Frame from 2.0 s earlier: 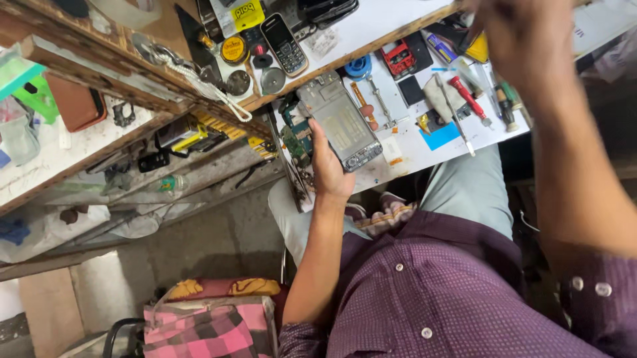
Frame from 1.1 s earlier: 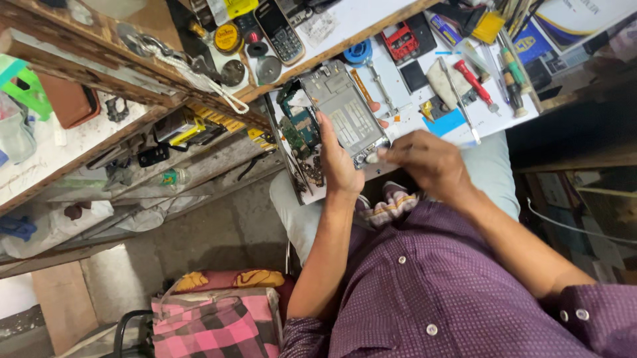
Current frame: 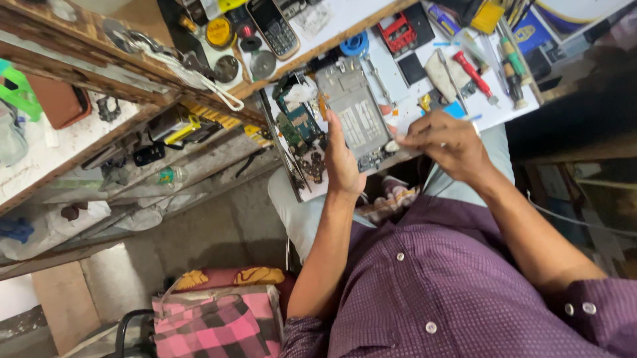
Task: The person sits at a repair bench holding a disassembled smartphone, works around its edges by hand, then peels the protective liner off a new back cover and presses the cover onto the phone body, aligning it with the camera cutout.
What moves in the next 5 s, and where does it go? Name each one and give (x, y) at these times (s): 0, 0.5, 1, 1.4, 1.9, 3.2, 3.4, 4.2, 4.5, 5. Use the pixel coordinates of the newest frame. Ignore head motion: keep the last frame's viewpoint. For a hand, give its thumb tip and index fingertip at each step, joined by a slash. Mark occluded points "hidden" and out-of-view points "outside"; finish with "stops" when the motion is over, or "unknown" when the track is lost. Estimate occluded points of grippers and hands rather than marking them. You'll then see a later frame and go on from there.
disassembled smartphone: (354, 113) (350, 112) (327, 112) (324, 115) (325, 110) (334, 103) (333, 104) (331, 103) (319, 102) (338, 105)
blue and white toothbrush: (434, 132) (436, 134) (443, 126) (426, 148) (424, 147) (400, 157) (399, 158) (406, 165) (410, 169) (413, 153)
left hand: (325, 114)/(370, 100) (323, 113)/(367, 98) (299, 127)/(337, 90) (302, 135)/(332, 91) (302, 129)/(335, 89) (305, 120)/(331, 79) (305, 121)/(330, 81) (307, 120)/(339, 78) (288, 121)/(316, 77) (303, 115)/(346, 80)
right hand: (418, 149)/(402, 143) (416, 146)/(403, 137) (420, 129)/(415, 111) (402, 142)/(398, 128) (402, 144)/(394, 129) (383, 159)/(377, 147) (382, 159)/(378, 146) (386, 164)/(379, 150) (401, 170)/(389, 158) (393, 162)/(382, 153)

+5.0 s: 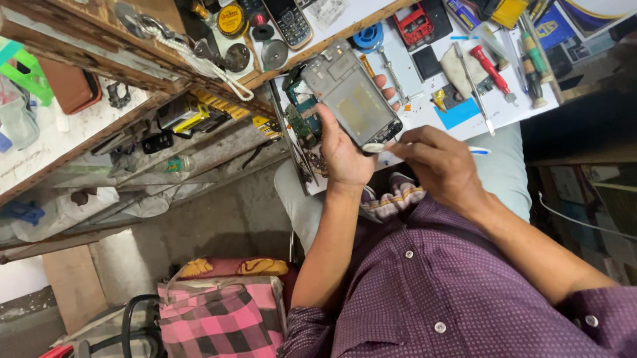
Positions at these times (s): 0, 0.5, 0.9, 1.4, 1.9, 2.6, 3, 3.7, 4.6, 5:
disassembled smartphone: (350, 97) (349, 100) (360, 100) (364, 102) (364, 101) (348, 108) (349, 110) (388, 94) (379, 131) (351, 135)
blue and white toothbrush: (426, 149) (464, 132) (454, 133) (464, 119) (448, 131) (508, 68) (486, 74) (496, 64) stops
left hand: (314, 107)/(360, 72) (312, 106)/(354, 74) (321, 103)/(370, 75) (327, 104)/(375, 77) (327, 104)/(374, 79) (309, 110)/(349, 80) (316, 108)/(354, 84) (356, 105)/(359, 80) (338, 113)/(389, 96) (308, 120)/(358, 99)
right hand: (404, 158)/(393, 148) (440, 145)/(427, 135) (436, 145)/(423, 139) (450, 133)/(432, 131) (432, 147)/(415, 142) (485, 66)/(483, 56) (446, 73)/(440, 62) (417, 119)/(409, 101) (408, 146)/(397, 130) (417, 149)/(410, 143)

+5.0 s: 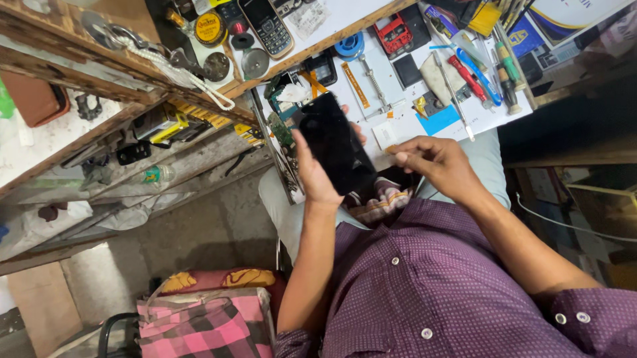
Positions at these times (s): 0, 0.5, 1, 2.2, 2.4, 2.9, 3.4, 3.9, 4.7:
disassembled smartphone: (335, 144) (280, 174) (253, 179) (321, 166) (334, 163) (349, 157) (417, 109) stops
left hand: (291, 130)/(341, 108) (239, 172)/(280, 140) (212, 184)/(246, 147) (277, 161)/(317, 136) (289, 154)/(332, 134) (307, 149)/(352, 134) (268, 134)/(264, 120) (312, 120)/(276, 103) (295, 121)/(271, 102)
right hand: (401, 156)/(394, 151) (463, 145)/(461, 140) (426, 160)/(434, 162) (382, 192)/(371, 186) (382, 193)/(371, 183) (387, 187)/(378, 184) (440, 149)/(428, 144) (442, 146)/(430, 141) (440, 150)/(427, 146)

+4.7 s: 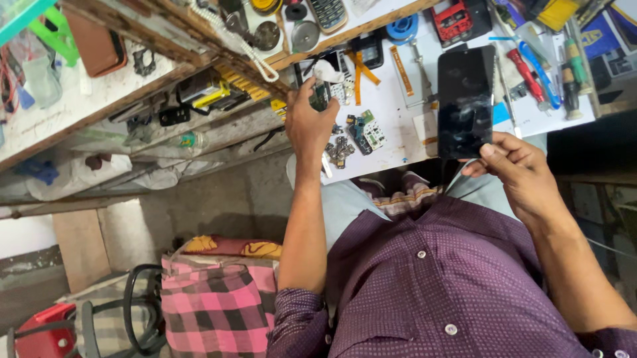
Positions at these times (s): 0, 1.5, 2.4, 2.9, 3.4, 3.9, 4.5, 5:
disassembled smartphone: (465, 102) (472, 103) (470, 108) (472, 106) (479, 100) (385, 125) (347, 134) (367, 137)
crumpled white tissue scrap: (327, 71) (370, 86) (365, 97) stops
orange tape strip: (358, 80) (366, 78) (372, 85) stops
left hand: (334, 100)/(314, 79) (369, 92)/(366, 83) (341, 40)/(343, 43) (348, 50)/(348, 45) (405, 131)/(399, 129) (354, 110)/(376, 91) (333, 128)/(327, 109) (359, 129)/(352, 108)
right hand: (484, 148)/(470, 142) (491, 149)/(477, 143) (491, 153)/(476, 145) (492, 152)/(479, 146) (497, 148)/(485, 140) (423, 144)/(410, 140) (406, 137)/(395, 129) (424, 126)/(424, 115)

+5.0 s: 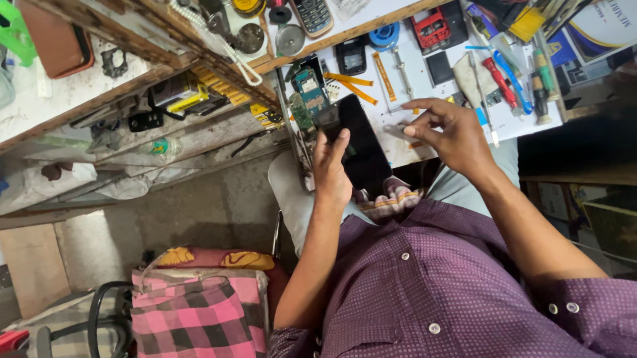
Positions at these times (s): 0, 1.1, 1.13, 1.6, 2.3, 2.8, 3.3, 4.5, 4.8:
disassembled smartphone: (353, 142) (393, 142) (393, 141) (394, 141) (395, 139) (392, 139) (391, 140) stops
small metal razor blade: (395, 130) (400, 104) (401, 103) (398, 99) (400, 98) (398, 97) hidden (411, 130) (417, 138)
left hand: (345, 134)/(337, 113) (378, 125)/(364, 105) (379, 125)/(365, 104) (380, 125)/(366, 105) (381, 125)/(368, 104) (378, 121)/(366, 102) (377, 123)/(368, 105) (376, 125)/(369, 109) (377, 126)/(371, 110)
right hand: (409, 130)/(409, 120) (407, 103)/(406, 99) (406, 103)/(406, 99) (404, 102)/(404, 96) (405, 101)/(405, 93) (402, 102)/(403, 93) (403, 103)/(404, 96) (414, 127)/(414, 120) (420, 139)/(421, 133)

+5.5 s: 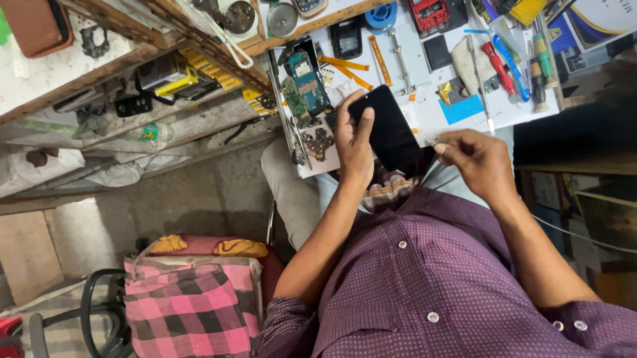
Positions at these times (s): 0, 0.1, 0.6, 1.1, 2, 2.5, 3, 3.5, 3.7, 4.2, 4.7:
small metal razor blade: (430, 142) (430, 135) (399, 96) (393, 90) (393, 88) (392, 91) hidden hidden hidden (414, 139) (420, 154)
left hand: (370, 110)/(362, 93) (371, 109)/(362, 91) (371, 110)/(362, 94) (372, 111)/(365, 96) (372, 109)/(366, 98) (369, 110)/(363, 96) (368, 111)/(364, 100) (363, 110)/(362, 99) (365, 110)/(362, 100) (362, 111)/(361, 102) (354, 107)/(354, 99)
right hand: (436, 149)/(438, 139) (439, 140)/(440, 125) (404, 89)/(404, 86) (399, 86)/(400, 85) (399, 86)/(401, 84) (396, 91)/(400, 90) (401, 100)/(403, 100) (410, 121)/(411, 123) (412, 127)/(412, 128) (418, 143)/(420, 143) (424, 160)/(423, 158)

